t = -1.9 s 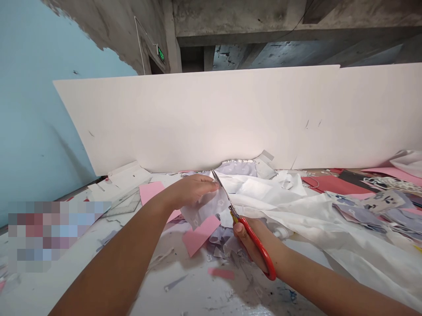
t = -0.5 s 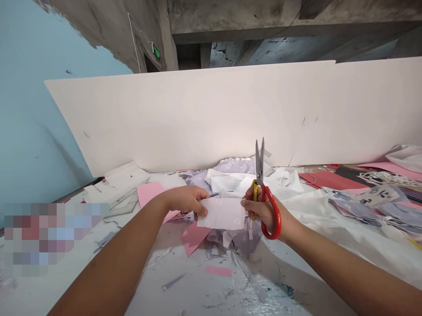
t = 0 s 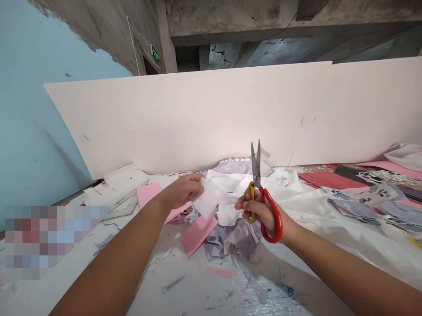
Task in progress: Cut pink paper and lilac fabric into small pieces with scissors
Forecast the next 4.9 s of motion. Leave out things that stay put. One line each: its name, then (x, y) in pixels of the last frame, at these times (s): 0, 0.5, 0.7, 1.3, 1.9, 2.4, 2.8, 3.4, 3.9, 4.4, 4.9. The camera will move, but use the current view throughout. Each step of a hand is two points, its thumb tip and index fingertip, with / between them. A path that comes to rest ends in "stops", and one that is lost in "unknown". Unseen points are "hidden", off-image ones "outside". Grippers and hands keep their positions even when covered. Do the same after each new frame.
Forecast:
red and yellow scissors: (260, 195) (262, 199) (265, 197) (275, 191) (276, 189) (273, 189) (258, 197) (242, 212) (243, 212) (247, 205) (249, 234)
small lilac fabric piece: (208, 198) (223, 225) (225, 222) (232, 209) (238, 205) (239, 210) (214, 180) (207, 173) (209, 175) (208, 184) (215, 207)
left hand: (204, 192)/(205, 190) (227, 211)/(225, 214) (230, 202)/(227, 206) (232, 195)/(230, 192) (240, 212)/(239, 198) (242, 205)/(246, 210) (219, 178)/(219, 177) (212, 171)/(209, 171) (216, 173)/(214, 174) (207, 183)/(210, 180) (202, 210)/(208, 207)
right hand: (242, 202)/(248, 200) (236, 213)/(244, 207) (237, 208)/(246, 203) (245, 194)/(253, 195) (247, 196)/(257, 195) (245, 197)/(253, 193) (241, 198)/(245, 208) (238, 206)/(232, 226) (238, 206)/(234, 226) (235, 209)/(244, 220) (244, 214)/(249, 204)

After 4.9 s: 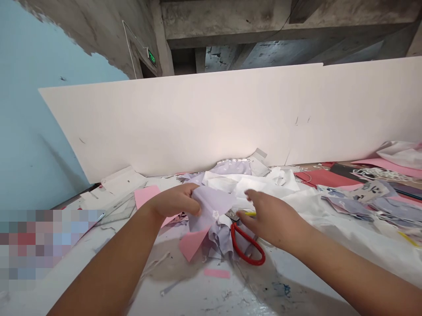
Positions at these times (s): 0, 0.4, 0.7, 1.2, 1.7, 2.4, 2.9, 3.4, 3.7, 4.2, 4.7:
small lilac fabric piece: (211, 208) (224, 216) (229, 209) (232, 205) (234, 201) (230, 209) (231, 209) (229, 209) (230, 210) (232, 206) (230, 201)
left hand: (198, 212)/(204, 208) (222, 218)/(226, 217) (226, 210)/(230, 212) (228, 202)/(227, 205) (231, 202)/(220, 198) (225, 200)/(221, 199) (224, 200)/(218, 195) (224, 201)/(217, 194) (224, 202)/(217, 194) (231, 206)/(228, 199) (221, 204)/(224, 194)
right hand: (240, 215)/(245, 205) (239, 222)/(225, 189) (241, 211)/(223, 192) (237, 204)/(228, 188) (237, 198)/(230, 189) (235, 197)/(236, 206) (236, 198)/(235, 206) (232, 212)/(231, 208) (234, 201)/(234, 203) (239, 195)/(239, 203) (237, 197)/(241, 200)

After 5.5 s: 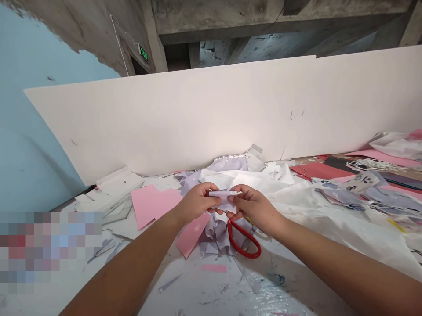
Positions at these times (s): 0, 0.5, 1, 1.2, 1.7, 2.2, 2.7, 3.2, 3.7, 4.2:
small lilac fabric piece: (224, 198) (222, 197) (220, 198) (221, 201) (222, 198) (230, 196) (230, 200) (229, 209) (227, 201) (219, 187)
left hand: (223, 198)/(222, 196) (219, 198)/(214, 193) (210, 197)/(210, 195) (213, 191)/(212, 197) (219, 198)/(214, 194) (219, 207)/(220, 206) (230, 201)/(227, 209) (231, 210)/(228, 214) (226, 199)/(224, 207) (221, 189)/(221, 196)
right hand: (229, 197)/(232, 196) (234, 198)/(232, 194) (234, 201)/(233, 199) (232, 202)/(233, 203) (234, 207)/(232, 195) (236, 189)/(237, 192) (233, 191)/(237, 195) (231, 202)/(231, 199) (233, 202)/(239, 204) (241, 226)/(243, 214)

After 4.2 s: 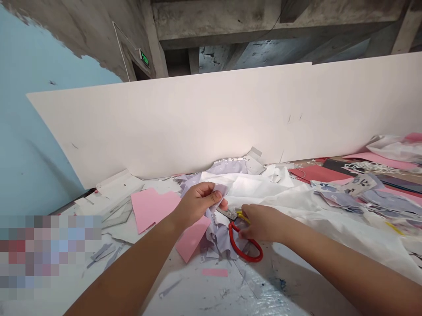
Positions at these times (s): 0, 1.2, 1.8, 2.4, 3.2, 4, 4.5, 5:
red and yellow scissors: (238, 224) (238, 224) (238, 224) (238, 224) (238, 224) (238, 224) (236, 202) (240, 207)
small lilac fabric piece: (220, 190) (228, 191) (227, 196) (228, 199) (231, 209) (218, 210) (211, 200) (212, 201)
left hand: (222, 193)/(222, 199) (218, 194)/(220, 191) (217, 192)/(218, 197) (227, 200)/(217, 197) (237, 214)/(234, 218) (225, 206)/(222, 210) (216, 199)/(215, 202) (218, 200)/(216, 205)
right hand: (242, 229)/(244, 217) (242, 190)/(242, 186) (240, 189)/(239, 193) (234, 197)/(237, 193) (236, 208)/(232, 216) (245, 232)/(246, 221) (238, 208)/(239, 202) (240, 220)/(245, 207)

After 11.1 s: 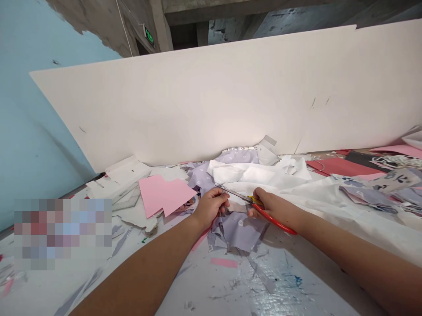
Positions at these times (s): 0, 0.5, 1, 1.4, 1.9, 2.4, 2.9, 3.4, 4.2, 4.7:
red and yellow scissors: (253, 203) (253, 203) (254, 204) (254, 204) (253, 205) (253, 199) (256, 193) (284, 156) (250, 199) (254, 193)
small lilac fabric piece: (223, 190) (223, 191) (223, 191) (222, 192) (223, 191) (224, 192) (224, 190) (227, 195) (220, 186) (220, 177)
left hand: (230, 194)/(228, 198) (229, 195)/(228, 198) (229, 195)/(228, 199) (229, 195)/(228, 199) (229, 196)/(228, 199) (229, 195)/(227, 200) (228, 193)/(227, 196) (228, 199)/(229, 199) (223, 186)/(223, 191) (224, 178)/(226, 181)
right hand: (249, 211)/(259, 206) (249, 210)/(260, 206) (248, 209)/(259, 207) (248, 211)/(259, 207) (246, 211)/(258, 208) (248, 202)/(260, 200) (251, 194)/(258, 192) (273, 166)/(289, 158) (248, 211)/(255, 198) (250, 207)/(259, 193)

